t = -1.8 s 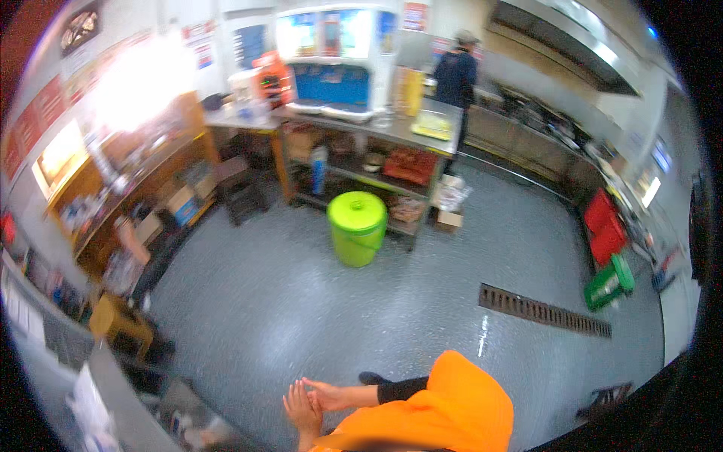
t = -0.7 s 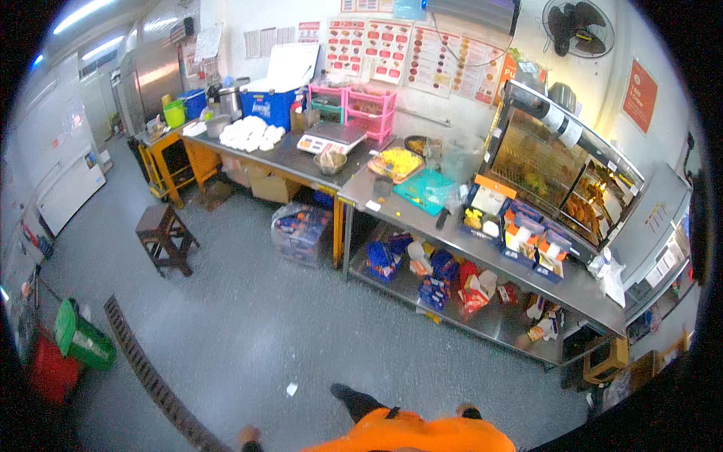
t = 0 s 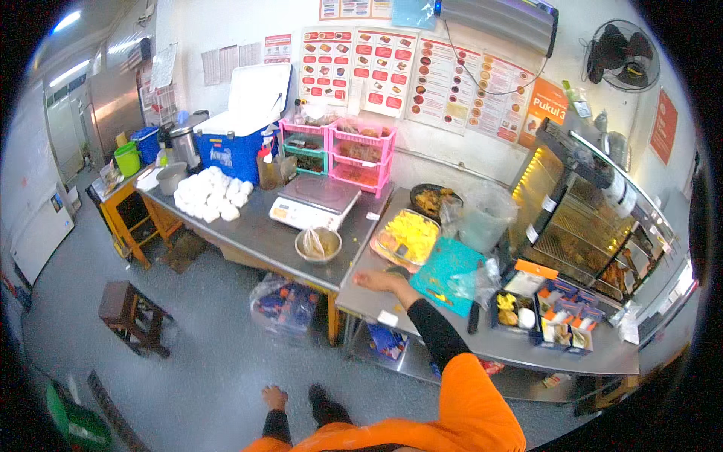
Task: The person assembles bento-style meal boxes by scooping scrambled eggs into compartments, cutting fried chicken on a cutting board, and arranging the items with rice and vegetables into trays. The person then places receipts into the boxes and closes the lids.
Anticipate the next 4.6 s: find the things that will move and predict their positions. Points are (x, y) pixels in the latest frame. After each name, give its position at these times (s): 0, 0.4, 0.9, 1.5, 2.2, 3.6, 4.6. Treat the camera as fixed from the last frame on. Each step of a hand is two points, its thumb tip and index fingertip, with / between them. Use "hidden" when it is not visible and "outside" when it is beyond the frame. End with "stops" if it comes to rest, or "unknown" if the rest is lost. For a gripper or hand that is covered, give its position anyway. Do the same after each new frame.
small packet of dark sauce: hidden hidden (374, 143) (376, 122) (476, 341) (519, 299) (519, 299)
white paper order receipt: (622, 203) (622, 203) (622, 203) (622, 203) (622, 203) (622, 203) (600, 285)
sliding glass door of the food warmer: (571, 237) (571, 237) (571, 237) (571, 237) (571, 237) (558, 240) (604, 255)
left hand: (283, 393)/(278, 389) (265, 252)/(250, 253) (263, 249)/(248, 255) (259, 261)/(246, 260) (489, 317)/(492, 324) (553, 267)/(547, 258) (600, 286)/(597, 285)
right hand: (355, 282)/(358, 282) (350, 159)/(354, 159) (363, 138)/(366, 138) (384, 118)/(385, 120) (500, 328)/(505, 324) (602, 255)/(613, 247) (641, 279)/(648, 284)

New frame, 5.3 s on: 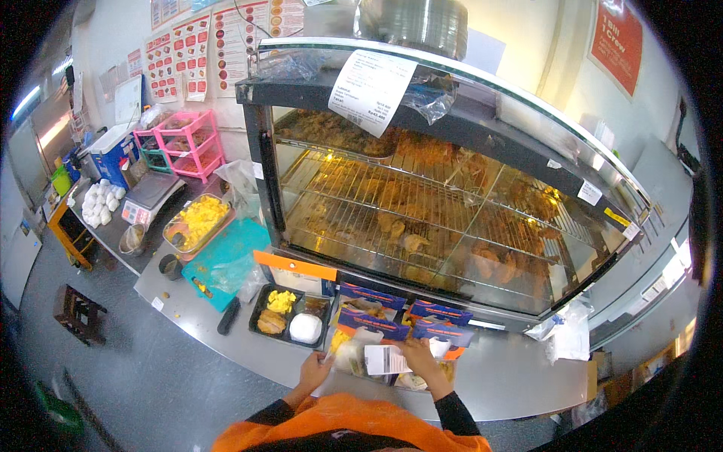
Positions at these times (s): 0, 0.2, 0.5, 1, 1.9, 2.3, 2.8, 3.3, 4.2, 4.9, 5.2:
white paper order receipt: (390, 359) (397, 358) (424, 362) (436, 371) (488, 377) (488, 377) (488, 377) (488, 377) (488, 377) (546, 382) (527, 382)
blue and orange meal box with chicken and dark sauce: (429, 367) (431, 366) (439, 367) (450, 372) (504, 373) stops
blue and orange meal box with sliced chicken: (358, 351) (364, 352) (379, 354) (389, 363) (451, 371) stops
blue and orange meal box with fried chicken: (367, 308) (367, 308) (364, 317) (401, 324) (465, 332) stops
blue and orange meal box with golden cutlet: (438, 318) (438, 318) (438, 318) (460, 329) (516, 332) stops
left hand: (335, 361)/(322, 356) (350, 358)/(338, 342) (361, 354)/(332, 332) (371, 363)/(364, 337) (394, 374)/(384, 367) (385, 380)/(369, 377) (364, 403)/(354, 398) (371, 378)/(353, 378) (389, 408)/(399, 390) (530, 418)/(537, 391) (522, 409)/(517, 404)
right hand: (404, 353)/(394, 341) (405, 355)/(405, 343) (425, 361)/(432, 353) (435, 373)/(437, 369) (581, 319)/(582, 317) (538, 279)/(539, 275) (551, 279)/(554, 280) (579, 305)/(578, 302) (396, 442)/(393, 418) (553, 390)/(561, 381) (524, 392)/(526, 385)

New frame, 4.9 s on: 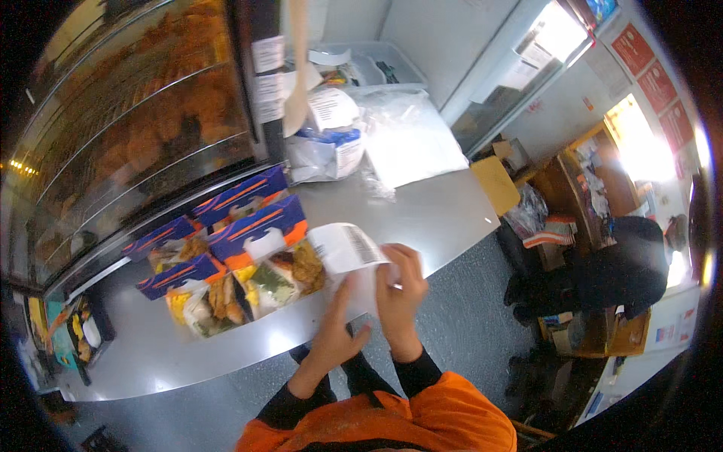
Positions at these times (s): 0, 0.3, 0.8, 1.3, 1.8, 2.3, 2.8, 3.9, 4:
white paper order receipt: (352, 262) (354, 250) (360, 259) (373, 233) stops
left hand: (370, 322)/(351, 277) (376, 289)/(368, 281) (365, 294)/(344, 269) (373, 298)/(347, 269) (375, 299)/(347, 269) (376, 302)/(346, 269) (377, 302)/(346, 269) (248, 329)/(238, 327) (247, 331)/(238, 329)
right hand: (381, 267)/(386, 249) (356, 268)/(351, 257) (369, 251)/(364, 246) (379, 284)/(376, 269) (377, 284)/(377, 259) (380, 292)/(380, 268) (384, 305)/(379, 274) (334, 274)/(328, 250) (330, 273)/(325, 249)

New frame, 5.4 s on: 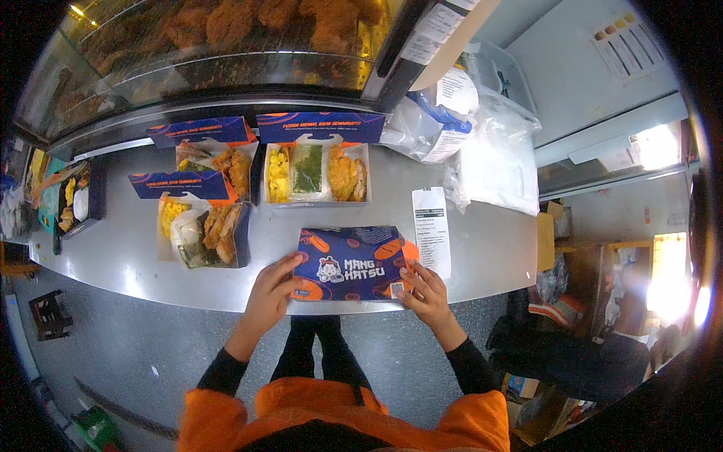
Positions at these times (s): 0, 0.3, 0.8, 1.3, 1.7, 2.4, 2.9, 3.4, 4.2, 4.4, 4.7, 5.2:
blue and orange meal box with chicken and dark sauce: (351, 264) (361, 267) (355, 259) (353, 264) (347, 260) (346, 270) (358, 270) (339, 275) (314, 308) (306, 297) stops
left hand: (288, 285)/(302, 272) (347, 318)/(354, 306) (307, 287)/(308, 276) (330, 299)/(314, 266) (339, 295)/(328, 275) (303, 315)/(312, 305) (336, 322)/(338, 295) (319, 309)/(327, 289) (328, 333)/(333, 321) (338, 322)/(337, 314) (342, 316)/(338, 313) (338, 315)/(330, 308)
right hand: (401, 291)/(398, 281) (408, 283)/(417, 256) (411, 287)/(407, 276) (370, 301)/(382, 283) (385, 286)/(379, 261) (410, 293)/(395, 288) (415, 288)/(413, 279) (405, 291)/(395, 288) (335, 339)/(318, 303) (341, 321)/(318, 294) (341, 315)/(320, 287) (337, 316)/(315, 286)

